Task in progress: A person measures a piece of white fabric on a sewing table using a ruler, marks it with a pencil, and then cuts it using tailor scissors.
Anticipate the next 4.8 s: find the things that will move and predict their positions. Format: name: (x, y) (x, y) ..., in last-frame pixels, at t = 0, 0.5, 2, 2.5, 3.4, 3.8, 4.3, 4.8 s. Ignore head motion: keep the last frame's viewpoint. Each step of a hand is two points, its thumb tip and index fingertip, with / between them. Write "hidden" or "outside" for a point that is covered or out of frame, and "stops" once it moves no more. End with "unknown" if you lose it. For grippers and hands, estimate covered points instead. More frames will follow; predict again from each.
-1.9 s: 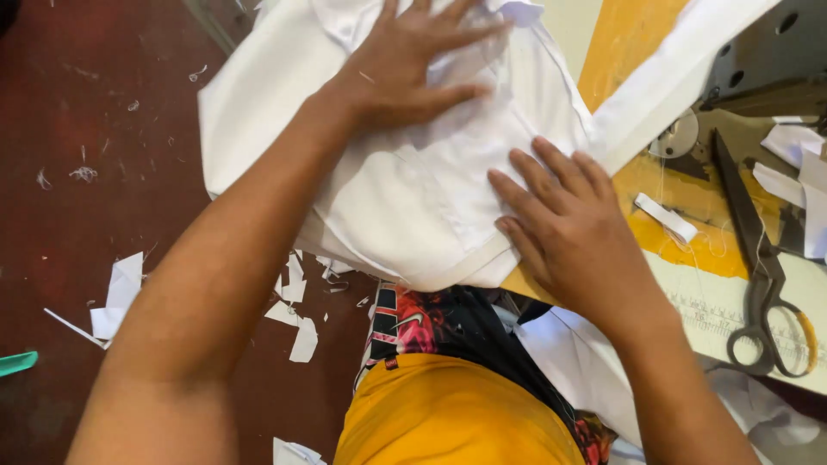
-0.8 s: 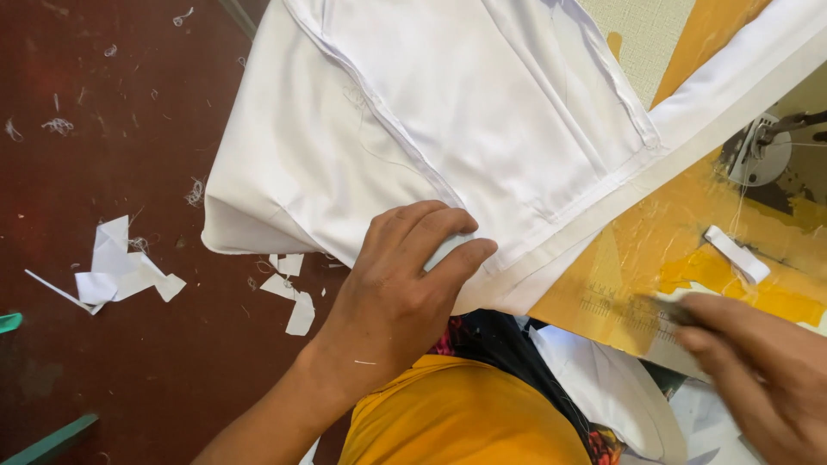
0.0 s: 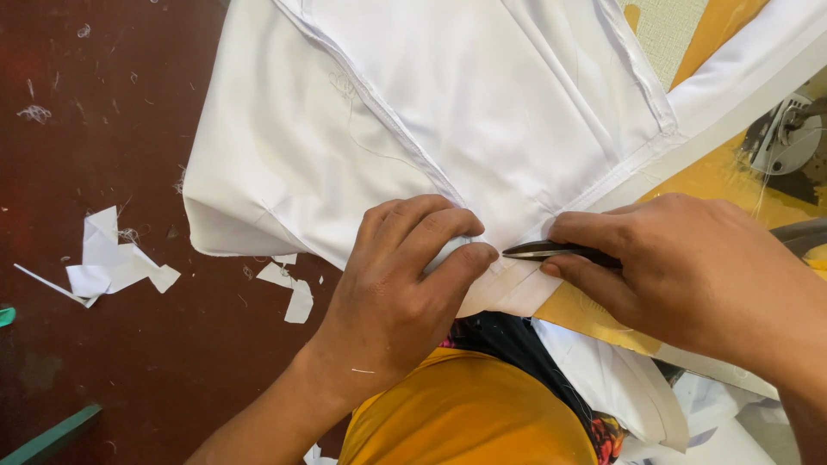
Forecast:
white fabric garment: (426, 136) (427, 137) (434, 133) (437, 139) (458, 133) (452, 136) (447, 132) (444, 131)
black tailor scissors: (605, 258) (603, 256) (540, 249) (604, 248) (617, 255) (611, 256) (543, 259) (529, 258)
left hand: (455, 239)/(482, 255) (475, 244)/(484, 246) (478, 241)/(481, 253) (460, 226)/(469, 258) (454, 218)/(464, 261) (480, 262)/(490, 257) (468, 246)/(487, 272) (467, 249)/(489, 270)
right hand: (553, 271)/(568, 260) (554, 267)/(583, 264) (545, 267)/(578, 258) (554, 252)/(588, 252) (553, 251)/(586, 254) (557, 259)/(578, 256) (548, 271)/(571, 257) (550, 265)/(584, 266)

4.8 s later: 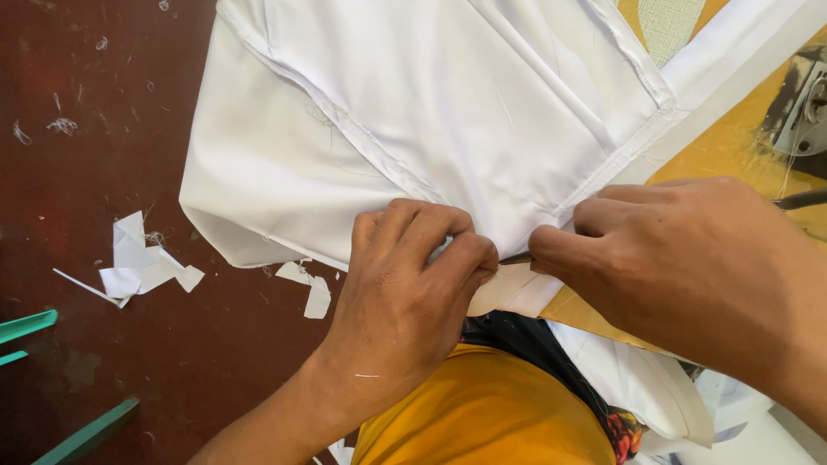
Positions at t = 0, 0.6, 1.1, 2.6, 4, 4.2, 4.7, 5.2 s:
white fabric garment: (426, 129) (425, 132) (425, 134) (422, 138) (424, 140) (422, 141) (424, 147) (431, 144)
black tailor scissors: (519, 258) (514, 255) (521, 254) (787, 192) (784, 173) (789, 183) (776, 197) (781, 199)
left hand: (456, 250)/(478, 272) (458, 247)/(475, 274) (468, 260)/(470, 280) (452, 250)/(479, 269) (469, 263)/(477, 263) (467, 266)/(479, 263) (452, 257)/(478, 266) (472, 272)/(471, 275)
right hand: (549, 261)/(585, 263) (605, 243)/(581, 255) (557, 256)/(587, 258) (572, 248)/(581, 259) (546, 257)/(588, 258) (578, 250)/(588, 262) (530, 263)/(570, 258) (530, 261)/(571, 256)

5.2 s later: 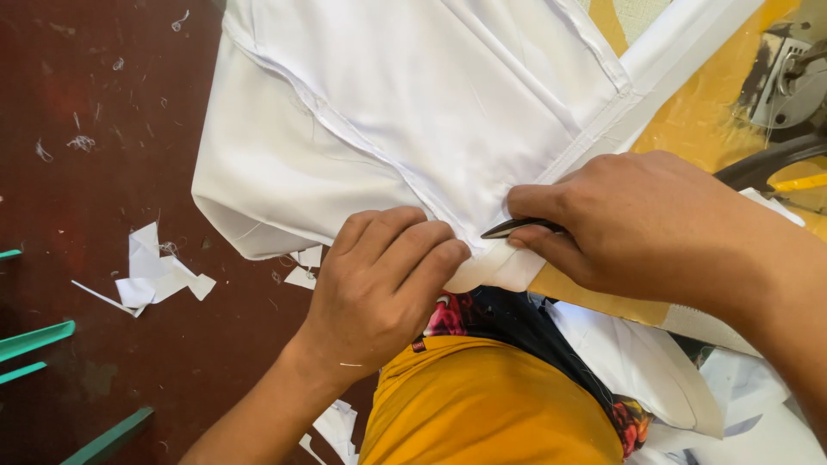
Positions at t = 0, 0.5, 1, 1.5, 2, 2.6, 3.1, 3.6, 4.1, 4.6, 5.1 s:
white fabric garment: (413, 127) (407, 130) (408, 128) (404, 126) (404, 129) (399, 134) (398, 134) stops
black tailor scissors: (749, 168) (756, 193) (746, 197) (742, 192) (737, 200) (743, 201) (727, 159) (735, 175) (730, 173) (725, 161) (732, 194)
left hand: (455, 245)/(457, 250) (432, 238)/(455, 239) (442, 246)/(450, 243) (437, 250)/(449, 249) (431, 258)/(439, 263) (440, 264)/(452, 268) (428, 247)/(444, 255) (432, 260)/(442, 264) (434, 261)/(446, 265) (425, 260)/(441, 265) (430, 260)/(439, 266)
right hand: (518, 242)/(558, 236) (524, 243)/(554, 240) (514, 243)/(546, 244) (510, 245)/(550, 248) (504, 246)/(541, 247) (503, 259)/(556, 255) (510, 255)/(549, 247) (538, 244)/(545, 258) (512, 257)/(541, 252) (531, 250)/(549, 257) (552, 245)/(548, 269)

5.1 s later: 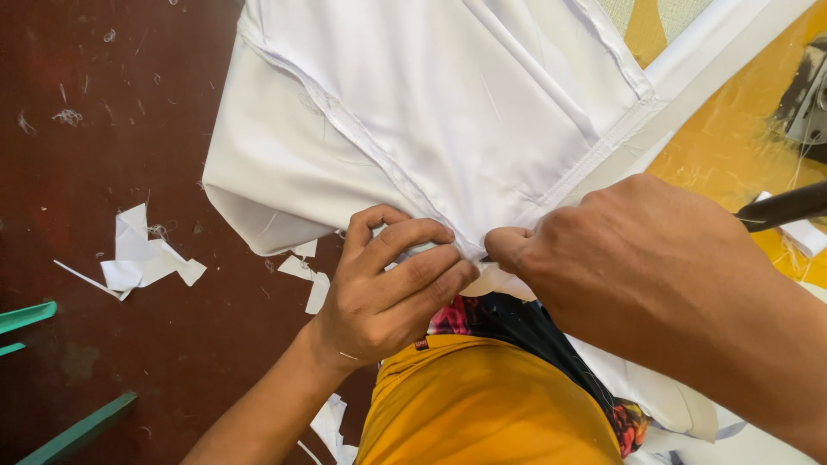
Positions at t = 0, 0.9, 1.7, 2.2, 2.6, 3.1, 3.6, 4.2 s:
white fabric garment: (429, 129) (426, 137) (293, 330) (401, 57) (484, 99) (497, 78) (523, 56) (532, 26)
black tailor scissors: (773, 211) (790, 180) outside outside outside outside stops
small folded white fabric strip: (799, 230) (799, 230) (799, 230) (799, 230) (799, 230) (799, 230) (799, 230) outside
left hand: (463, 262)/(468, 268) (436, 290)/(453, 271) unknown
right hand: (578, 251)/(573, 276) (772, 196)/(787, 157) outside/(229, 451) (575, 402)/(580, 402) (826, 231)/outside outside (814, 104)/(822, 86) (796, 165)/(817, 105)

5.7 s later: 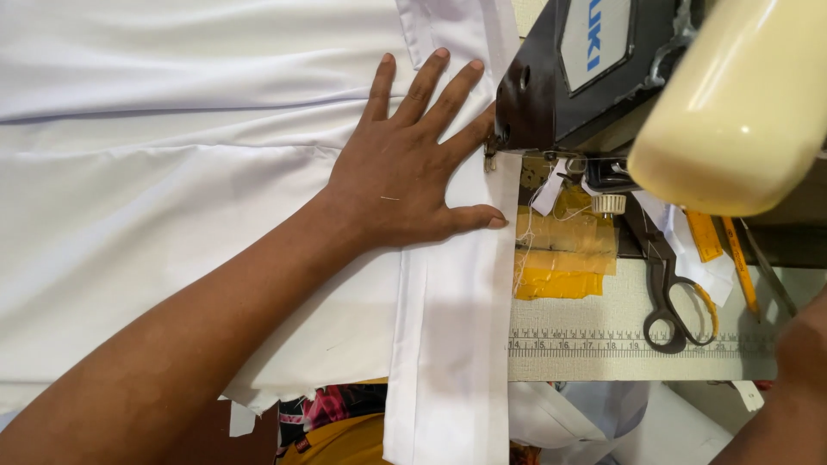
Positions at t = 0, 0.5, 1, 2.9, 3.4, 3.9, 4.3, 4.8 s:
white fabric garment: (252, 168) (244, 157) (252, 162) (242, 178) (210, 234) (227, 231) (231, 231) (227, 240)
black tailor scissors: (656, 252) (656, 252) (656, 252) (656, 252) (667, 263) (643, 315) (543, 375) (519, 380)
left hand: (511, 221)/(508, 99) (512, 204)/(506, 89) (518, 207)/(514, 90) (502, 235)/(494, 107) (434, 328)/(426, 214) (438, 218)/(419, 236) (436, 247)/(431, 247) (433, 230)/(413, 246)
right hand: (823, 289)/(821, 251) (822, 276)/(823, 270) (822, 267)/(822, 251) unknown

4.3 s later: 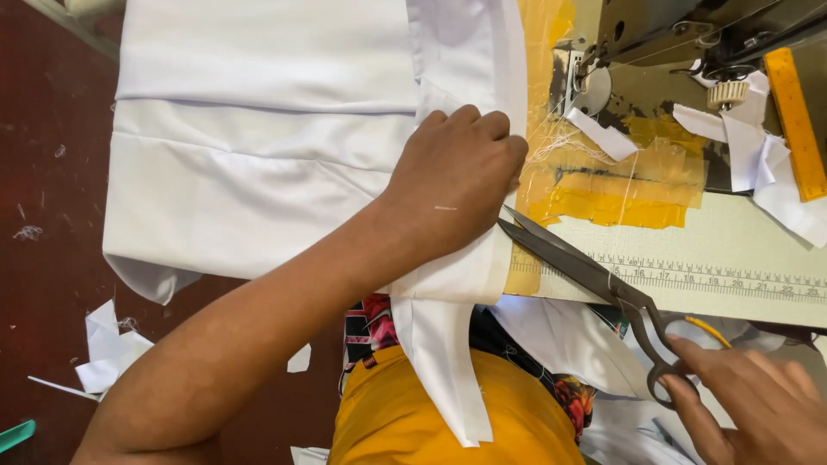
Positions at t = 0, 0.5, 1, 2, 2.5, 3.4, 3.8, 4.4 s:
white fabric garment: (317, 149) (316, 152) (316, 150) (292, 131) (280, 129) (281, 132) (306, 101) (318, 140)
black tailor scissors: (614, 287) (592, 282) (600, 274) (545, 317) (520, 278) (523, 269) (675, 269) (755, 223)
left hand: (507, 173)/(500, 173) (507, 152)/(487, 165) (512, 167)/(497, 173) (394, 215)/(426, 200) (423, 176)/(430, 162) (427, 145)/(426, 159) (298, 152)/(317, 124) (510, 183)/(507, 88)
right hand: (667, 381)/(670, 332) (642, 365)/(643, 327) (635, 368)/(645, 326) (581, 414)/(567, 391) (563, 379)/(560, 351) (552, 356)/(558, 323) (686, 364)/(679, 337) (440, 368)/(445, 336)

